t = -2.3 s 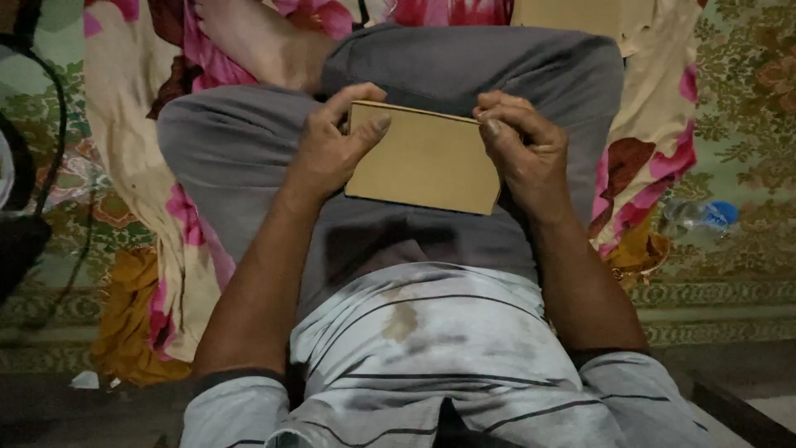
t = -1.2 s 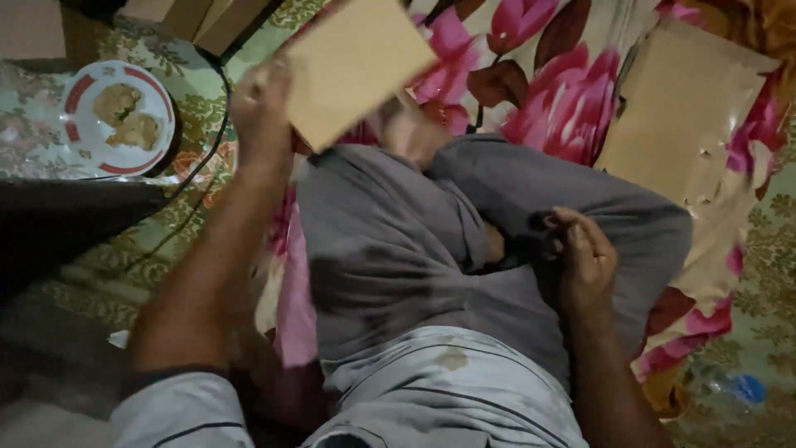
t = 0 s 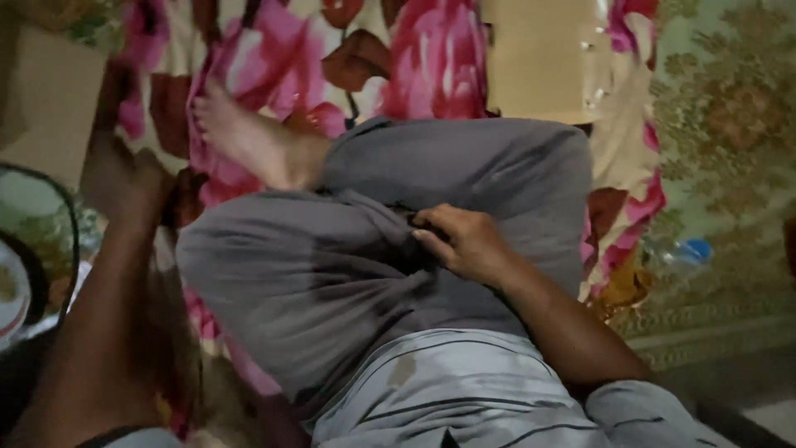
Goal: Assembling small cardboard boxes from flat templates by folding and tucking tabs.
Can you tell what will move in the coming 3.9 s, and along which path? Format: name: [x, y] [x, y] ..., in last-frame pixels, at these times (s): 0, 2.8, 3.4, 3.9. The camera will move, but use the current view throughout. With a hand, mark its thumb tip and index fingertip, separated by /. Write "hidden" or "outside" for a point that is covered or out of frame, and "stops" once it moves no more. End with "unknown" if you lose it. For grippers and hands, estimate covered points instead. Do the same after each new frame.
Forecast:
cardboard box template with tabs: [544, 60] [528, 45] [319, 199] [315, 200]
left hand: [140, 163]/[110, 75] [382, 190]/[384, 183] [293, 161]/[320, 147] [277, 170]/[307, 152]
right hand: [417, 236]/[414, 223] outside [359, 289]/[351, 276] [442, 146]/[456, 126]

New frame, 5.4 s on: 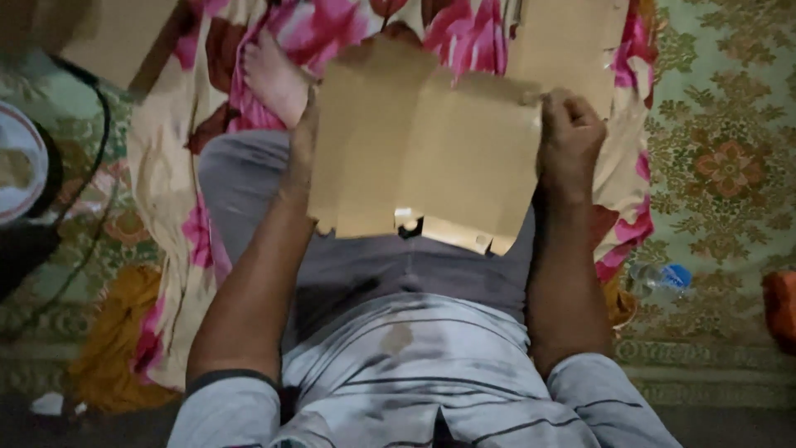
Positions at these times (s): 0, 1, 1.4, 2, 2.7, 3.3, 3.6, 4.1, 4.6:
cardboard box template with tabs: [425, 149] [470, 144] [484, 146] [391, 83] [380, 95] [391, 96] [404, 112] [404, 117] [399, 116]
left hand: [324, 78]/[361, 80] [361, 144]/[380, 118] [383, 157]/[406, 136] [326, 107]/[322, 126] [333, 116]/[335, 127] [348, 123]/[347, 132] [361, 150]/[345, 197] [368, 184]/[361, 179] [396, 192]/[401, 190]
right hand: [543, 103]/[548, 118] [574, 102]/[573, 97] [601, 98]/[574, 97] [601, 94]/[579, 88] [409, 181]/[414, 163] [430, 160]/[428, 153] [443, 158]/[440, 153] [430, 177]/[423, 157] [413, 183]/[404, 171]

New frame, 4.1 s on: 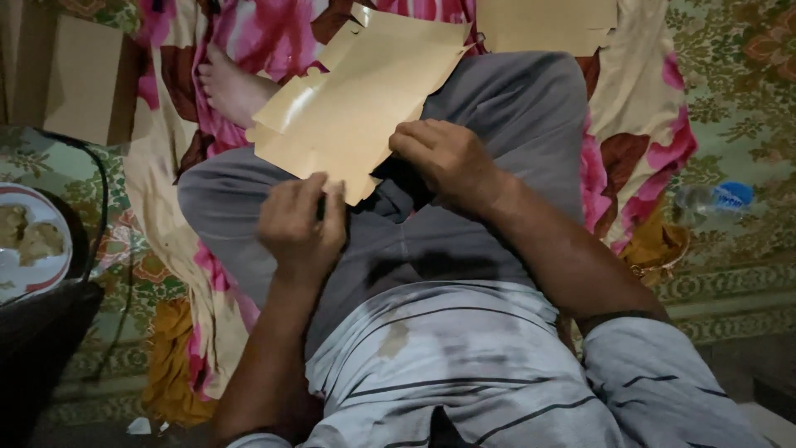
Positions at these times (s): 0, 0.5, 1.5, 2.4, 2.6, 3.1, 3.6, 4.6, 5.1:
cardboard box template with tabs: [354, 102] [353, 100] [380, 110] [389, 109] [391, 111] [390, 113] [387, 111] [386, 131] [357, 150]
left hand: [338, 181]/[328, 178] [373, 180]/[378, 176] [385, 154]/[396, 145] [396, 161]/[404, 164] [401, 162]/[406, 168] [408, 163]/[413, 168] [407, 157]/[412, 171] [380, 126]/[388, 138] [364, 169]/[374, 167]
right hand: [399, 158]/[386, 139] [384, 169]/[372, 158] [394, 217]/[411, 169] [400, 190]/[402, 153] [403, 198]/[407, 157] [406, 194]/[410, 163] [419, 184]/[423, 175] [411, 185]/[412, 191] [401, 209]/[407, 214]

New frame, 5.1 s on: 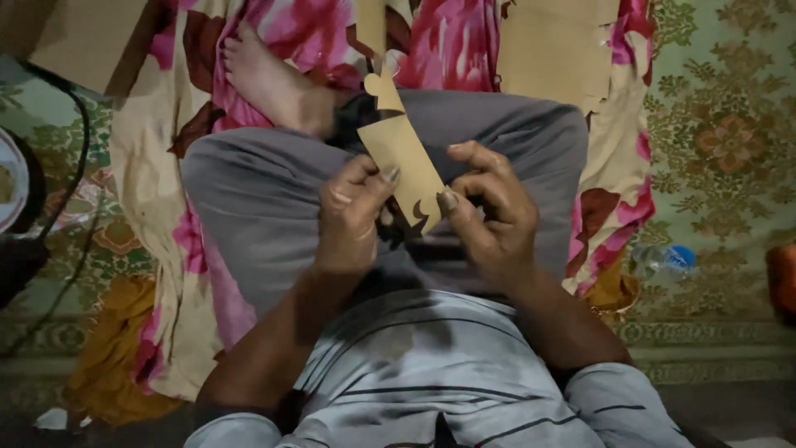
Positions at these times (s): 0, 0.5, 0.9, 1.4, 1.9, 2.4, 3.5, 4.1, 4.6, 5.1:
cardboard box template with tabs: [396, 149] [417, 145] [411, 161] [407, 168] [409, 171] [399, 171] [385, 167] [388, 169] [392, 169] [376, 155]
left hand: [395, 169]/[400, 170] [408, 176]/[416, 198] [427, 183]/[421, 213] [409, 199]/[404, 227] [410, 202]/[409, 233] [406, 199]/[408, 228] [380, 202]/[403, 216] [380, 202]/[394, 196] [384, 198]/[399, 195] [383, 202]/[374, 185]
right hand: [434, 212]/[437, 217] [428, 204]/[431, 214] [435, 205]/[441, 219] [437, 208]/[448, 227] [430, 208]/[440, 222] [427, 206]/[435, 201] [417, 216]/[414, 199] [416, 214]/[415, 201] [416, 214]/[418, 203] [433, 199]/[431, 186]

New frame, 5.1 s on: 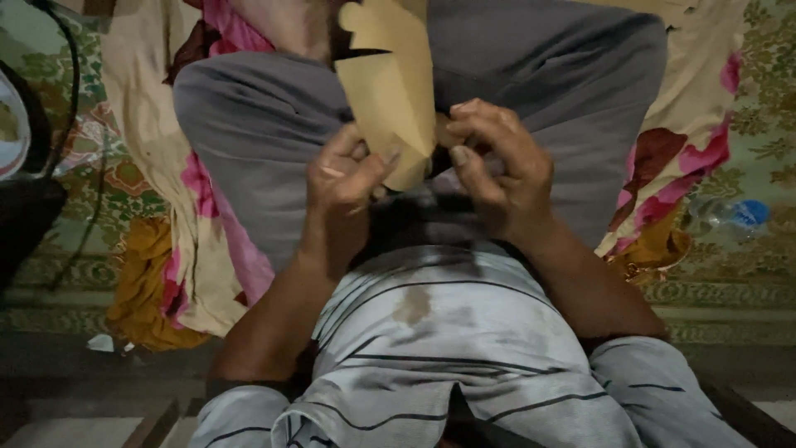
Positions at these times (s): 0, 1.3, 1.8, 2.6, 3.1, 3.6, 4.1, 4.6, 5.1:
cardboard box template with tabs: [391, 90] [327, 103] [326, 116] [338, 125] [343, 127] [378, 136] [454, 131] [439, 124] [440, 119]
left hand: [399, 147]/[390, 127] [377, 202]/[387, 190] [373, 212]/[368, 174] [383, 235]/[379, 167] [386, 226]/[385, 169] [386, 221]/[385, 176] [401, 201]/[403, 163] [405, 185]/[408, 143] [366, 176]/[370, 137]
right hand: [457, 145]/[455, 129] [432, 107]/[414, 100] [427, 110]/[410, 107] [438, 106]/[421, 128] [461, 79]/[423, 108] [474, 99]/[459, 74] [518, 94]/[502, 23] [481, 93]/[503, 47] [483, 88]/[485, 67]

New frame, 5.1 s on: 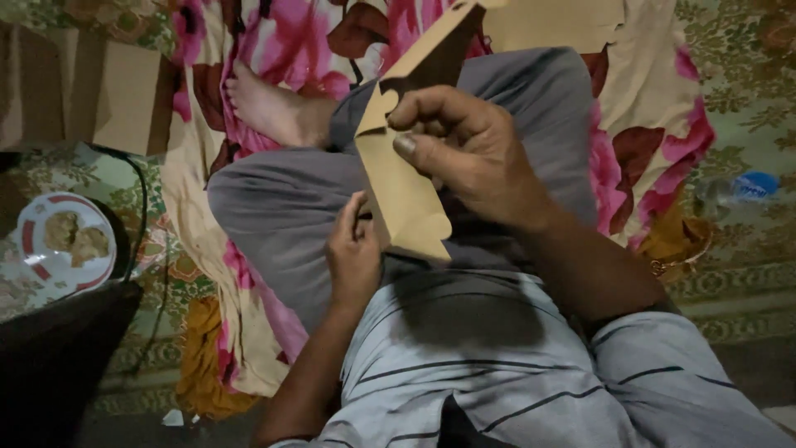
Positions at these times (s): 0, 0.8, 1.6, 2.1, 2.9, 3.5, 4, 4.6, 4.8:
cardboard box template with tabs: [400, 168] [357, 220] [350, 240] [342, 224] [342, 195] [337, 190] [348, 183] stops
left hand: [365, 227]/[361, 194] [334, 246]/[328, 199] [356, 270]/[331, 251] [341, 243]/[301, 246] [357, 213]/[363, 219] [357, 191]/[367, 205] [370, 180]/[380, 195] [374, 178]/[387, 186] [373, 178]/[384, 188]
right hand: [399, 141]/[395, 127] [352, 247]/[363, 225] [365, 266]/[368, 251] [405, 287]/[381, 237] [419, 192]/[419, 172] [401, 208]/[406, 183] [409, 188]/[403, 178] [399, 168]/[400, 157] [398, 165]/[402, 161]

